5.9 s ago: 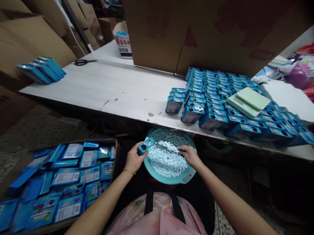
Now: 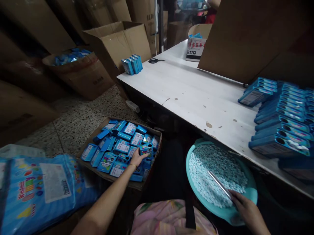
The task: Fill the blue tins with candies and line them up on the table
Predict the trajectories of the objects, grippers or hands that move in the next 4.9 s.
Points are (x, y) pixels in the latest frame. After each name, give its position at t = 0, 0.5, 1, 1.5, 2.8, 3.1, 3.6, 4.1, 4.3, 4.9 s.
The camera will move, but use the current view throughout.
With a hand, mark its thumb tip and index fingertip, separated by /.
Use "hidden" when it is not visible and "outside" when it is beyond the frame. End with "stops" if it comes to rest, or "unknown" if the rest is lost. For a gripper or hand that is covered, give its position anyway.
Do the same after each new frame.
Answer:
metal scoop: (219, 185) (233, 177) (209, 160) (239, 178) (220, 165) (233, 172) (241, 178) (205, 161) (221, 164) (242, 176)
blue candy tin: hidden (170, 164) (186, 173) (212, 164) (201, 151) (211, 161) (208, 158) (197, 151) (200, 152) (211, 161)
right hand: (232, 196)/(228, 191) (246, 188)/(239, 186) (217, 171)/(212, 165) (263, 192)/(249, 185) (234, 178)/(226, 173) (256, 186)/(243, 181) (263, 191)/(251, 187) (216, 171)/(211, 166) (236, 177)/(228, 170) (269, 189)/(256, 186)

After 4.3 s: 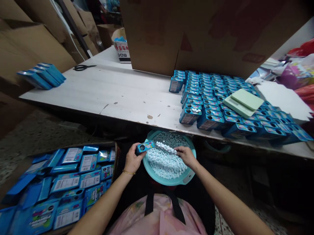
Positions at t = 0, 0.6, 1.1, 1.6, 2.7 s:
metal scoop: (167, 148) (170, 151) (163, 157) (168, 149) (183, 146)
blue candy tin: (145, 148) (157, 150) (144, 150) (149, 149) (162, 155)
left hand: (146, 151)/(142, 145) (157, 155)/(156, 147) (144, 153)/(141, 147) (150, 153)/(147, 146) (162, 159)/(158, 149)
right hand: (177, 153)/(172, 150) (183, 151)/(180, 153) (169, 158)/(165, 157) (181, 152)/(175, 152) (198, 152)/(191, 148)

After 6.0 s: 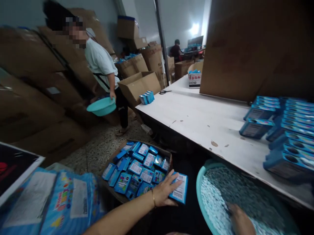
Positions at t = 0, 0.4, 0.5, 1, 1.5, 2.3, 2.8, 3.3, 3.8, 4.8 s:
metal scoop: (227, 205) (228, 197) (229, 194) (251, 200) (247, 200) (260, 202) (234, 205) (230, 193) (251, 201) (245, 194)
blue candy tin: (179, 187) (187, 183) (199, 185) (224, 186) (225, 192) (224, 187) (213, 197) (207, 184) (223, 192) (211, 178)
left hand: (175, 210)/(180, 183) (185, 193)/(187, 177) (195, 192)/(196, 179) (221, 192)/(224, 182) (223, 196)/(229, 185) (218, 192)/(219, 180) (211, 205)/(213, 188) (208, 191)/(205, 181) (218, 197)/(224, 186) (209, 182)/(211, 173)

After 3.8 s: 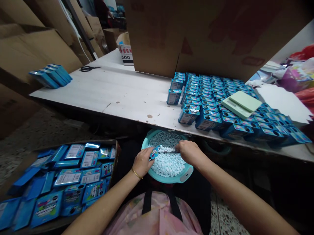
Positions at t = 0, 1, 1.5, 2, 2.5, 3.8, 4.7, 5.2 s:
metal scoop: (168, 149) (167, 147) (167, 146) (167, 146) (163, 155) (171, 146) (184, 152) (180, 153)
blue candy tin: (155, 153) (146, 148) (146, 148) (153, 150) (143, 148) (154, 151) (157, 110) (173, 97)
left hand: (152, 158)/(155, 149) (144, 152)/(145, 144) (144, 153)/(145, 145) (149, 155)/(151, 145) (143, 152)/(142, 144) (150, 156)/(153, 147) (161, 112)/(155, 104) (179, 102)/(173, 92)

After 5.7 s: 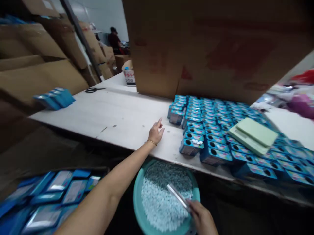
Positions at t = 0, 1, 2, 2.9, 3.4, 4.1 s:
metal scoop: (179, 198) (168, 206) (164, 190) (169, 199) (178, 193) (169, 188)
blue candy tin: (93, 183) (95, 184) (92, 224) (152, 199) (143, 193) (140, 190)
left hand: (163, 128)/(161, 117) (105, 183)/(104, 182) (96, 218)/(102, 201) (153, 201)/(157, 187) (142, 196)/(141, 183) (141, 193)/(140, 181)
right hand: (191, 208)/(185, 203) (173, 219)/(175, 216) (168, 192)/(163, 187) (188, 202)/(182, 202) (191, 200)/(186, 199) (182, 199)/(174, 193)

